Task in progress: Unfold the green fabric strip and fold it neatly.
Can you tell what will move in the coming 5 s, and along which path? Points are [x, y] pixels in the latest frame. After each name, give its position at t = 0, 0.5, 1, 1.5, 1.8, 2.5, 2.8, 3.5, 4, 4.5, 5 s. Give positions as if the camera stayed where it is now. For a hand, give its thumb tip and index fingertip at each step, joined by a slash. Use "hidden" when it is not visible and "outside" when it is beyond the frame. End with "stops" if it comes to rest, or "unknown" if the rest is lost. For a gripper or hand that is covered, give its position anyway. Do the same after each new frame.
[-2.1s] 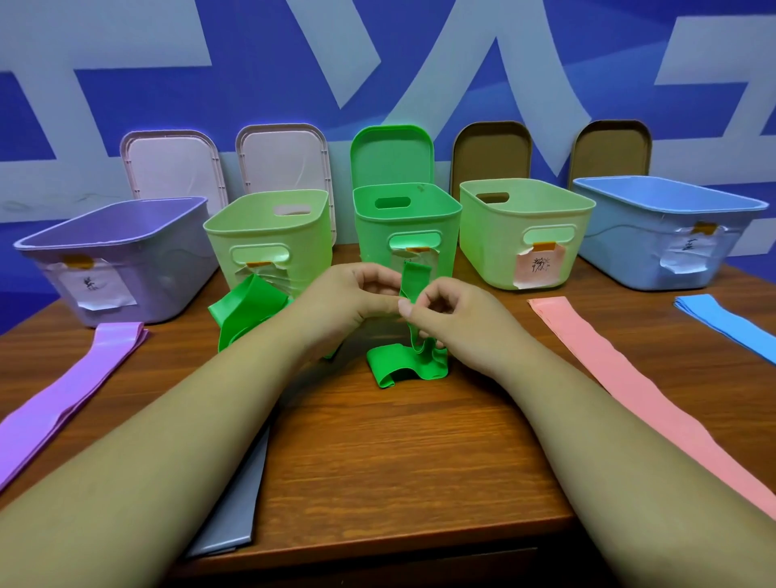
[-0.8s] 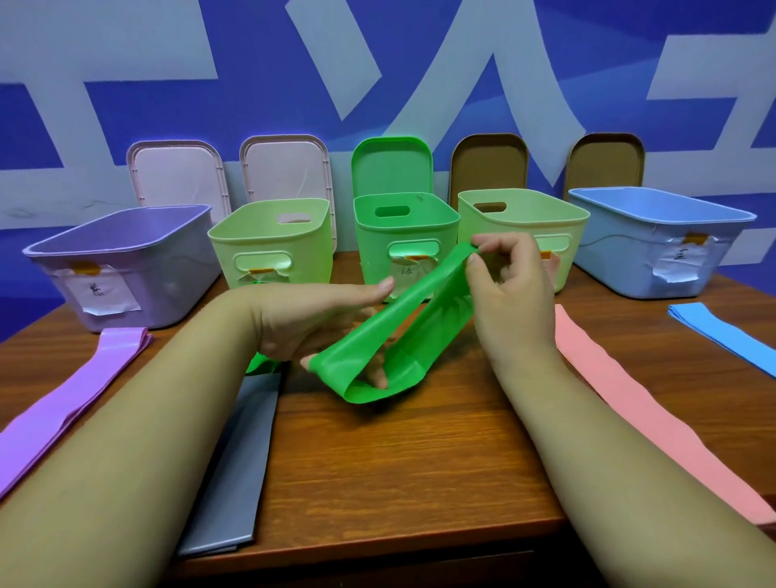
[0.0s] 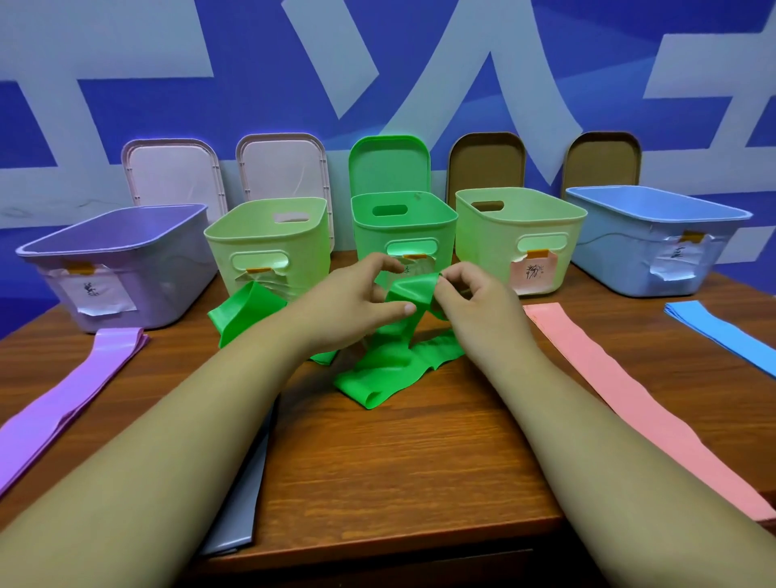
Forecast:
green fabric strip: [394, 346] [395, 345] [421, 317] [447, 214] [443, 188] [420, 209] [423, 293] [455, 402] [456, 428] stops
green fabric strip: [247, 313] [247, 313] [247, 313] [247, 313] [247, 313] [247, 313] [247, 313] [247, 313] [247, 313] [315, 319] [288, 250]
left hand: [413, 306]/[403, 271] [409, 289]/[409, 277] [409, 230]/[411, 224] [425, 75]/[422, 86] [409, 37]/[411, 52] [386, 56]/[389, 69] [385, 154]/[382, 166] [423, 300]/[412, 300] [379, 284]/[372, 289] [324, 329]/[321, 305] [319, 184]/[320, 180]
right hand: [439, 280]/[433, 291] [429, 281]/[428, 302] [438, 274]/[423, 282] [435, 279]/[417, 284] [417, 297]/[410, 280] [410, 326]/[396, 316] [414, 387]/[414, 357] [457, 467]/[463, 397] [431, 396]/[446, 385] [379, 322]/[378, 334] [383, 312]/[381, 327]

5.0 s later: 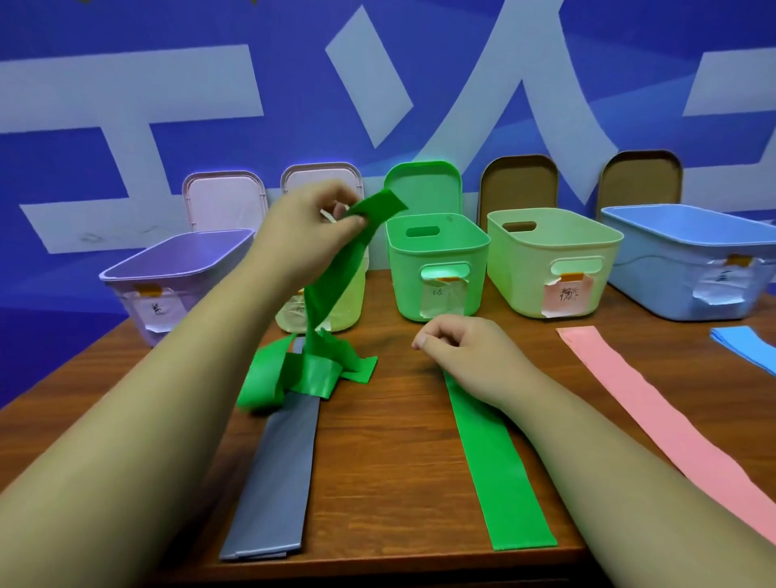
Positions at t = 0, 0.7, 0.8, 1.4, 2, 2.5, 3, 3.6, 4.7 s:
green fabric strip: [333, 279] [384, 379] [384, 382] [380, 398] [383, 398] [393, 383] [406, 328] [431, 344] [445, 348]
left hand: [361, 218]/[362, 213] [423, 307]/[428, 317] [421, 310]/[426, 323] [423, 311]/[424, 334] [419, 304]/[433, 320] [419, 322]/[434, 315] [368, 259]/[377, 271] [422, 298]/[425, 296] [431, 320]/[431, 311]
right hand: [419, 335]/[416, 349] [413, 327]/[428, 358] [413, 331]/[425, 360] [417, 339]/[408, 357] [421, 330]/[415, 351] [430, 336]/[426, 360] [482, 307]/[469, 316] [500, 303]/[489, 295] [474, 297]/[458, 296]

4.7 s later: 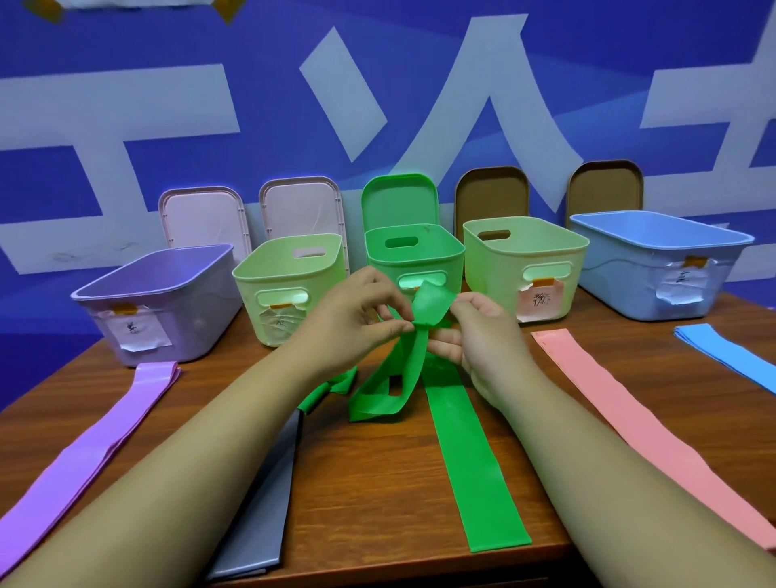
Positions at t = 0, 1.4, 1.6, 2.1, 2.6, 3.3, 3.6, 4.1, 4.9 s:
green fabric strip: [406, 354] [461, 260] [464, 264] [472, 331] [473, 424] [479, 443] [478, 441] [484, 451] [463, 458]
left hand: [407, 328]/[407, 320] [403, 108]/[414, 97] [399, 114]/[409, 106] [395, 189]/[399, 185] [418, 298]/[423, 298] [424, 331]/[431, 333] [426, 329]/[433, 332] [430, 333]/[424, 337] [328, 358]/[335, 355]
right hand: [449, 304]/[434, 304] [451, 294]/[419, 320] [464, 297]/[433, 313] [465, 354]/[457, 367] [460, 443]/[476, 398] [461, 480]/[492, 432] [450, 481]/[483, 440] [455, 489]/[500, 448] [364, 372]/[366, 379]

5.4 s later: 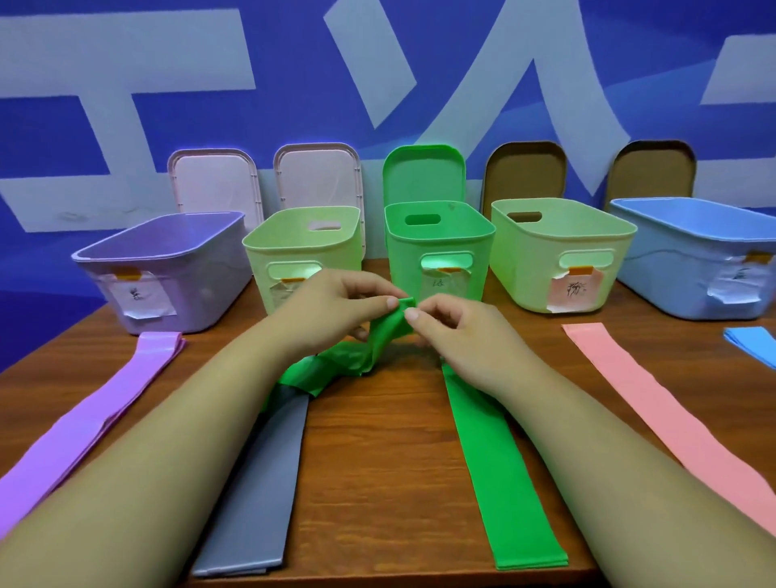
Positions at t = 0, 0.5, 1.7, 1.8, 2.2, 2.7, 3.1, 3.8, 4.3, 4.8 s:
green fabric strip: [367, 342] [376, 350] [436, 385] [436, 372] [429, 375] [416, 334] [423, 241] [515, 246] [520, 385] [505, 440]
left hand: [391, 300]/[403, 297] [389, 303]/[401, 298] [399, 338]/[417, 321] [413, 324]/[420, 302] [421, 331]/[425, 322] [405, 245]/[406, 241] [421, 124]/[430, 115] [416, 57]/[425, 54] [424, 239]/[430, 240] [432, 313]/[436, 313]
right hand: [411, 309]/[409, 328] [413, 313]/[398, 328] [467, 291]/[459, 299] [461, 290]/[454, 300] [453, 294]/[449, 302] [444, 297]/[435, 306] [445, 249]/[429, 247] [473, 292]/[456, 327] [507, 391]/[509, 395] [495, 444]/[510, 423]

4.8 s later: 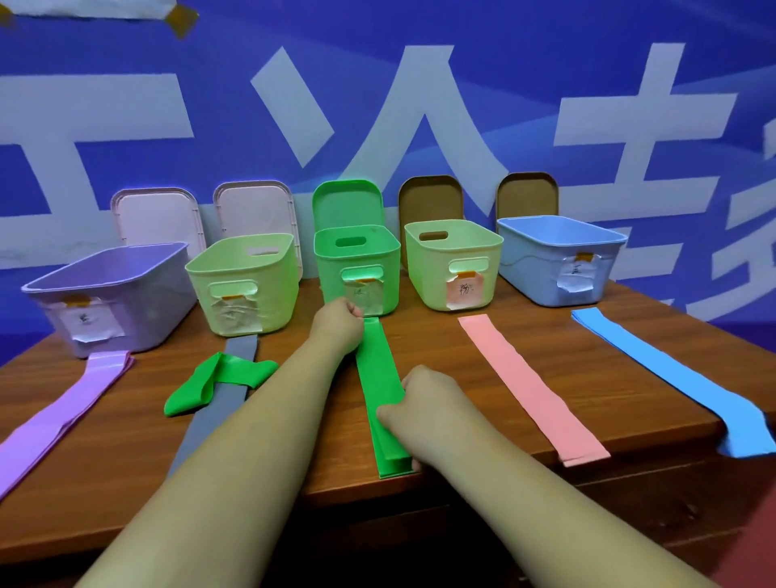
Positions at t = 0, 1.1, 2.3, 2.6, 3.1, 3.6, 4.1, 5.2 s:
green fabric strip: [383, 390] [383, 419] stops
green fabric strip: [218, 378] [218, 378] [217, 372] [236, 369] [228, 363] [221, 272] [293, 306] [296, 306]
left hand: [354, 316]/[358, 317] [349, 321]/[345, 324] [255, 365]/[264, 358] [256, 370]/[266, 362] [253, 362]/[246, 359] [245, 237]/[246, 238] [303, 263]/[306, 269] [312, 293]/[301, 301]
right hand: [387, 402]/[402, 388] [393, 380]/[425, 403] [301, 366]/[298, 371] [303, 365]/[300, 371] [302, 361]/[299, 371] [311, 315]/[303, 320] [330, 291]/[323, 302] [383, 282]/[372, 274]

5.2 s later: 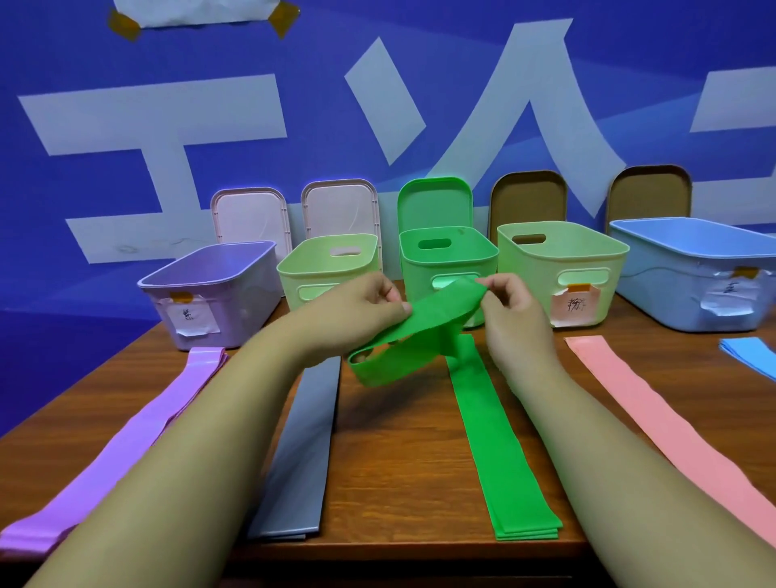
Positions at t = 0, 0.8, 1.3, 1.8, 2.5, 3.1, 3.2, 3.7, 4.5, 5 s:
green fabric strip: [421, 330] [404, 395] [422, 371] [420, 361] [455, 266] [476, 305] [478, 313] [487, 379] [482, 422] [483, 425]
left hand: [412, 304]/[398, 311] [417, 351]/[406, 366] [430, 347]/[416, 294] [433, 296]/[425, 289] [454, 125]/[437, 142] [453, 141]/[441, 158] [456, 159]/[444, 174] [464, 279]/[448, 285] [465, 328]/[446, 330] [457, 328]/[437, 330]
right hand: [487, 294]/[475, 284] [438, 321]/[435, 325] [446, 311]/[443, 330] [447, 311]/[435, 318] [480, 244]/[434, 275] [485, 320]/[462, 339] [492, 343]/[476, 364] [504, 418]/[512, 415] [498, 445]/[510, 424] [497, 456]/[509, 419]

